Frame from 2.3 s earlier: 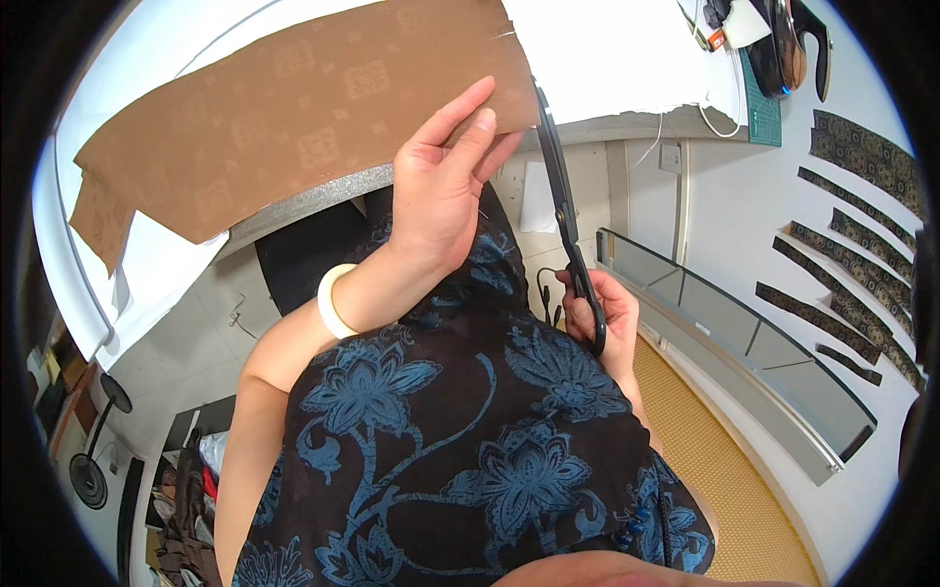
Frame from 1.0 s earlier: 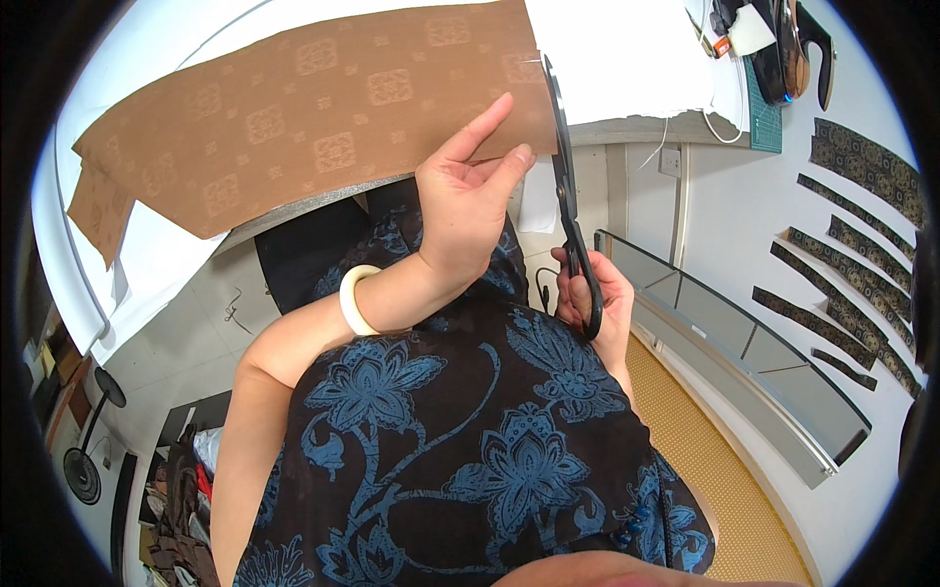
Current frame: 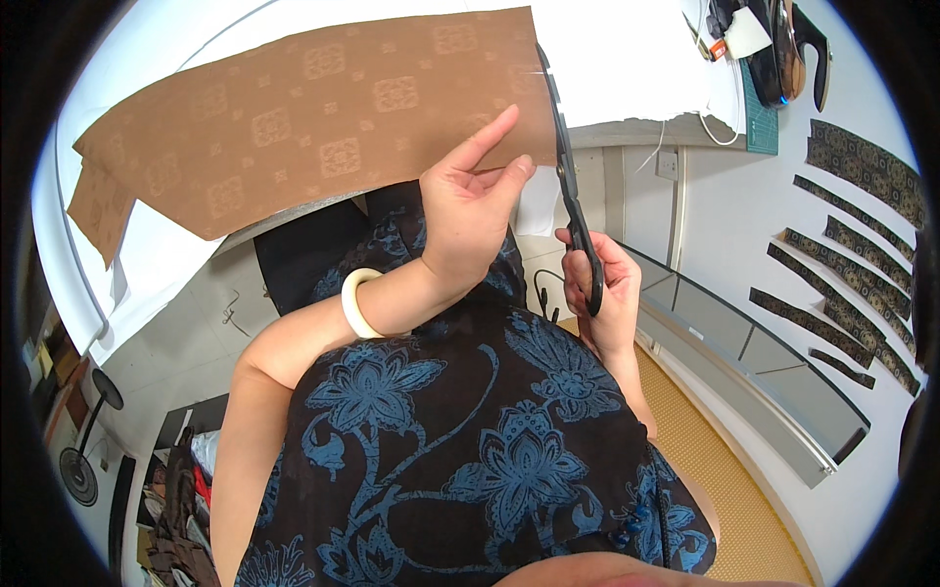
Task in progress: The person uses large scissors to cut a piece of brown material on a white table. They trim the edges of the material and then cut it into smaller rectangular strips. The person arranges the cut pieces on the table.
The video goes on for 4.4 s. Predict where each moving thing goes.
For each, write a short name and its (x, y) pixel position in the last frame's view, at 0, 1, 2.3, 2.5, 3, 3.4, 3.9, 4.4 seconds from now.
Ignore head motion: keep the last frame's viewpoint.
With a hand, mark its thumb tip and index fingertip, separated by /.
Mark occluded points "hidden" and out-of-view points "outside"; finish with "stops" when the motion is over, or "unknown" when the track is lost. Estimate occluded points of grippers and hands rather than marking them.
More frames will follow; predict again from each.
large brown patterned fabric panel: (320, 122) (325, 121) (267, 88) (267, 88) (267, 88) (267, 88) (274, 86) (298, 81)
large black scissors: (568, 188) (572, 180) (765, 214) (756, 199) (702, 14) outside outside outside
white paper sheet: (617, 70) (617, 70) (672, 105) (664, 90) (640, 65) stops
left hand: (530, 166)/(512, 112) (537, 170)/(521, 117) (645, 179)/(661, 134) (606, 114)/(603, 61) (501, 108)/(513, 80) (126, 258)/(110, 254) (102, 197)/(82, 209) (89, 278)/(74, 266)
right hand: (568, 254)/(561, 232) (563, 235)/(555, 216) (722, 235)/(721, 217) (717, 219)/(717, 207) (678, 59)/(693, 51) (658, 20)/(669, 6) (519, 7)/outside (635, 24)/(643, 10)

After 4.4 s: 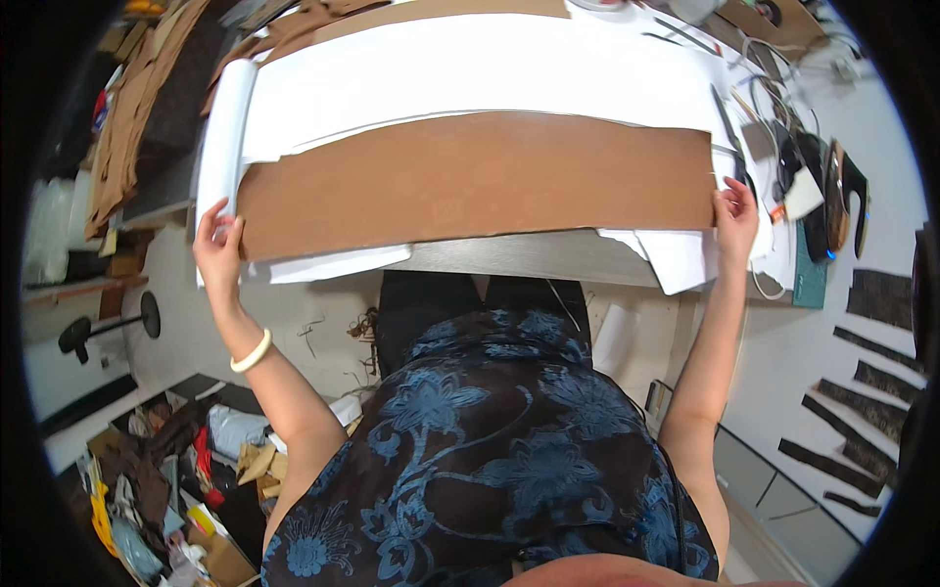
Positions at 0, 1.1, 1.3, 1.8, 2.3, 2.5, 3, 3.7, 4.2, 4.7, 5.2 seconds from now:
large brown patterned fabric panel: (477, 176) (471, 198) stops
roll of glossy white paper: (223, 144) (224, 126) (223, 127) (240, 117) (224, 141) (222, 142) (223, 128) (227, 168) stops
bunch of brown fabric scraps: (279, 32) (279, 32) (279, 32) (279, 32) (279, 32) (279, 32) (274, 18) outside (243, 20) (222, 36) (222, 36)
left hand: (239, 219)/(228, 200) (229, 169)/(197, 157) (226, 160)/(200, 154) (246, 162)/(219, 157) (234, 176)/(204, 165) (234, 180)/(202, 165) (239, 114)/(213, 106) outside (210, 3)/outside outside outside
right hand: (718, 193)/(726, 180) (737, 172)/(751, 161) (737, 171)/(746, 162) (749, 188)/(759, 184) (746, 189)/(757, 186) (727, 142)/(739, 133) (393, 2)/(396, 0) outside outside outside outside

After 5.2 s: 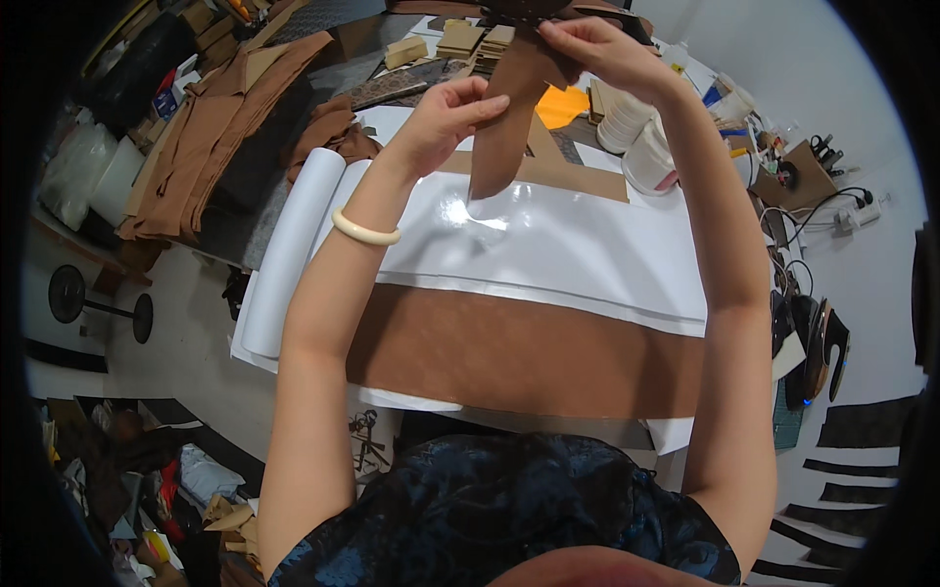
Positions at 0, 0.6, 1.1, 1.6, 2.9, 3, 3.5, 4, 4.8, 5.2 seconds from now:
long irregular brown fabric scrap: hidden hidden (337, 99) hidden (494, 209) (517, 272) (612, 279) stops
short brown fabric scrap: (510, 110) (530, 133) (526, 122) stops
bunch of brown fabric scraps: (331, 135) (350, 143) (353, 145) (344, 133) hidden hidden (348, 133) stops
left hand: (503, 102)/(510, 98) (349, 128)/(345, 125) (328, 18)/(319, 26) unknown
right hand: (540, 35)/(544, 66) (491, 87)/(495, 69) (379, 137)/(386, 118) (369, 138)/(378, 124) (572, 221)/(562, 209) (592, 298)/(593, 284) (695, 281)/(693, 288) (690, 293)/(698, 303) (696, 301)/(702, 313) (692, 301)/(699, 313)

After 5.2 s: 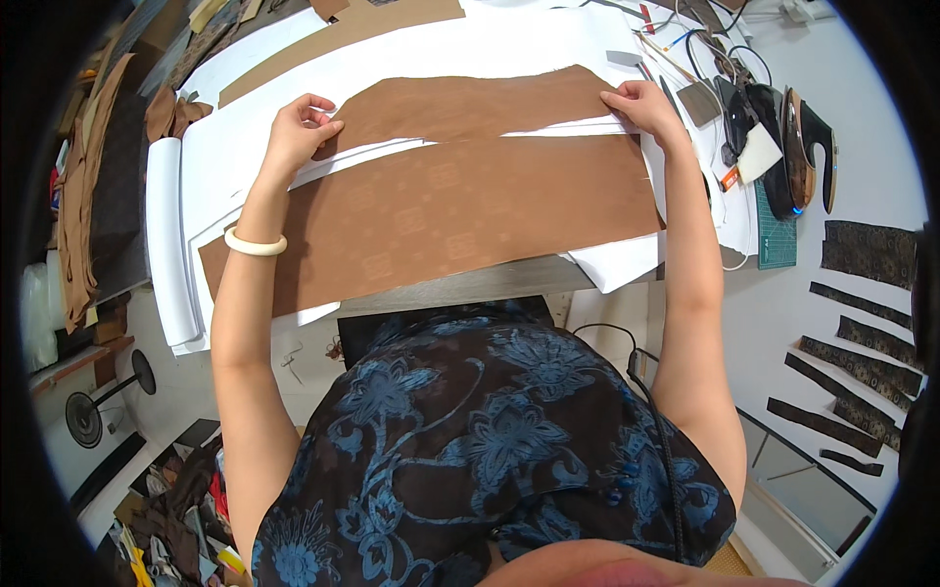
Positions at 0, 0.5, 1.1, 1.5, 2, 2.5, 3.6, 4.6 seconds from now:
long irregular brown fabric scrap: (470, 106) (467, 101) (469, 103) (464, 103) (477, 104) (459, 110) (466, 131) (466, 131)
short brown fabric scrap: (327, 7) (327, 7) (327, 7) (327, 7) (327, 7) (327, 7) outside (261, 39)
short tan cardboard strip: (352, 10) (352, 10) (352, 10) (352, 10) (352, 10) (352, 10) outside (319, 9)
left hand: (340, 124)/(334, 113) (331, 119)/(329, 107) (332, 125)/(328, 111) (331, 126)/(324, 117) (373, 135)/(374, 124) (416, 159)/(406, 136) (431, 170)/(414, 134) (369, 118)/(362, 93)
right hand: (600, 96)/(616, 109) (597, 90)/(609, 98) (600, 95)/(608, 101) (599, 90)/(610, 101) (599, 91)/(618, 100) (549, 74)/(556, 74) outside outside

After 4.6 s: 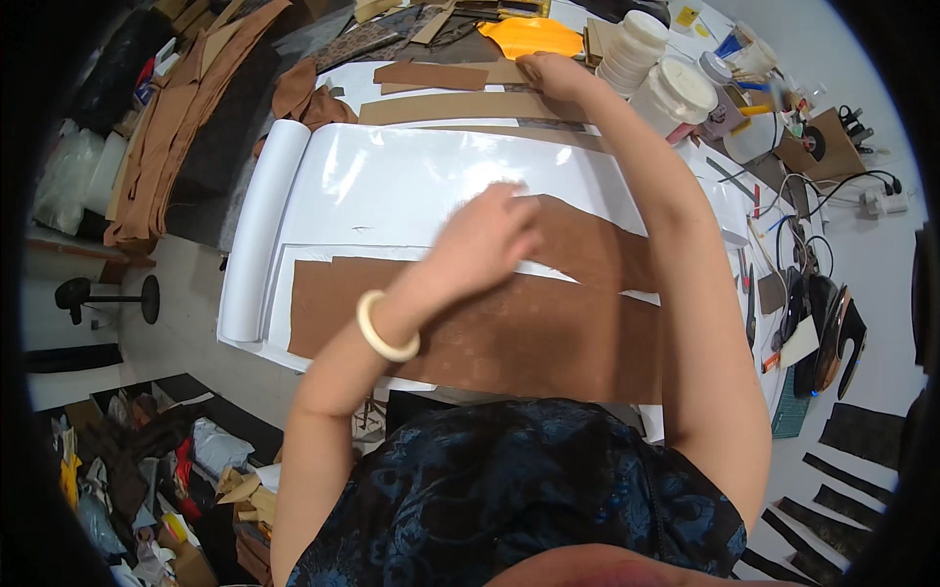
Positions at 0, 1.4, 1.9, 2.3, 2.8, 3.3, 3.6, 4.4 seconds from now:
short brown fabric scrap: (429, 75) (383, 75) stops
short tan cardboard strip: (492, 73) (607, 241) (604, 245) (600, 244) (602, 245) (602, 240) (598, 238) (595, 245)
left hand: (526, 230)/(527, 202) (522, 223)/(514, 205) (507, 247)/(515, 211) (486, 237)/(509, 207) (495, 241)/(512, 208) (495, 242)/(511, 200) (494, 243)/(505, 191) (481, 239)/(498, 198)
right hand: (536, 84)/(520, 61) (670, 275)/(678, 241) (672, 282)/(675, 243) (676, 281)/(682, 247) (677, 279)/(690, 260) (676, 277)/(690, 263) (675, 275)/(696, 269) (671, 279)/(692, 275)

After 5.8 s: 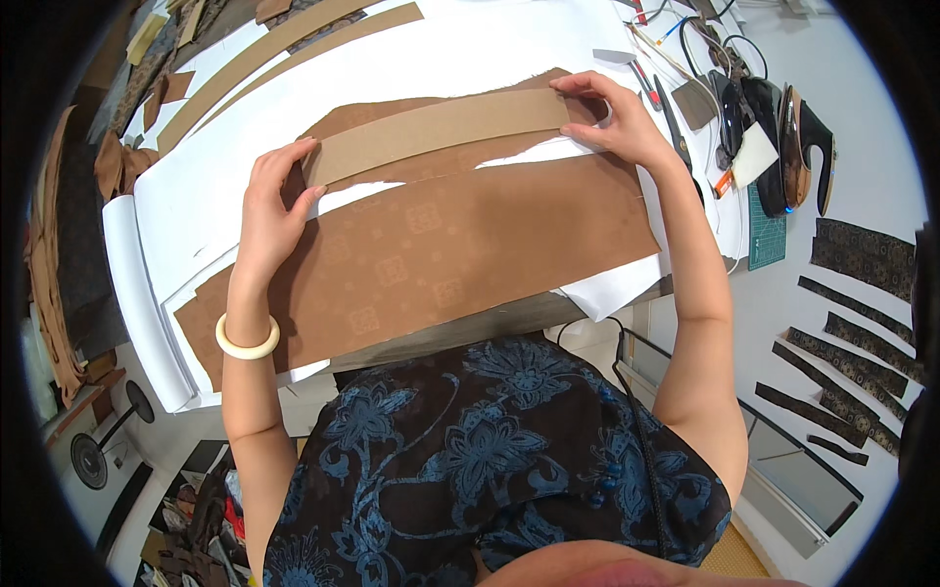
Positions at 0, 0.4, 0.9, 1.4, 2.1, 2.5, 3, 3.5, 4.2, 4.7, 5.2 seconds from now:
left hand: (318, 189)/(311, 145) (314, 191)/(311, 143) (310, 190)/(310, 143) (304, 192)/(308, 143) (313, 186)/(305, 130) (281, 195)/(284, 145) (292, 131)/(282, 135) (245, 131)/(244, 141) (326, 199)/(328, 181) (396, 158)/(401, 126) (465, 139)/(470, 106)
right hand: (567, 129)/(559, 88) (569, 125)/(560, 88) (569, 130)/(561, 90) (572, 133)/(567, 91) (573, 130)/(565, 89) (573, 130)/(564, 86) (581, 100)/(577, 92) (592, 118)/(589, 108) (670, 138)/(663, 130) (592, 135)/(589, 110) (582, 139)/(577, 116)

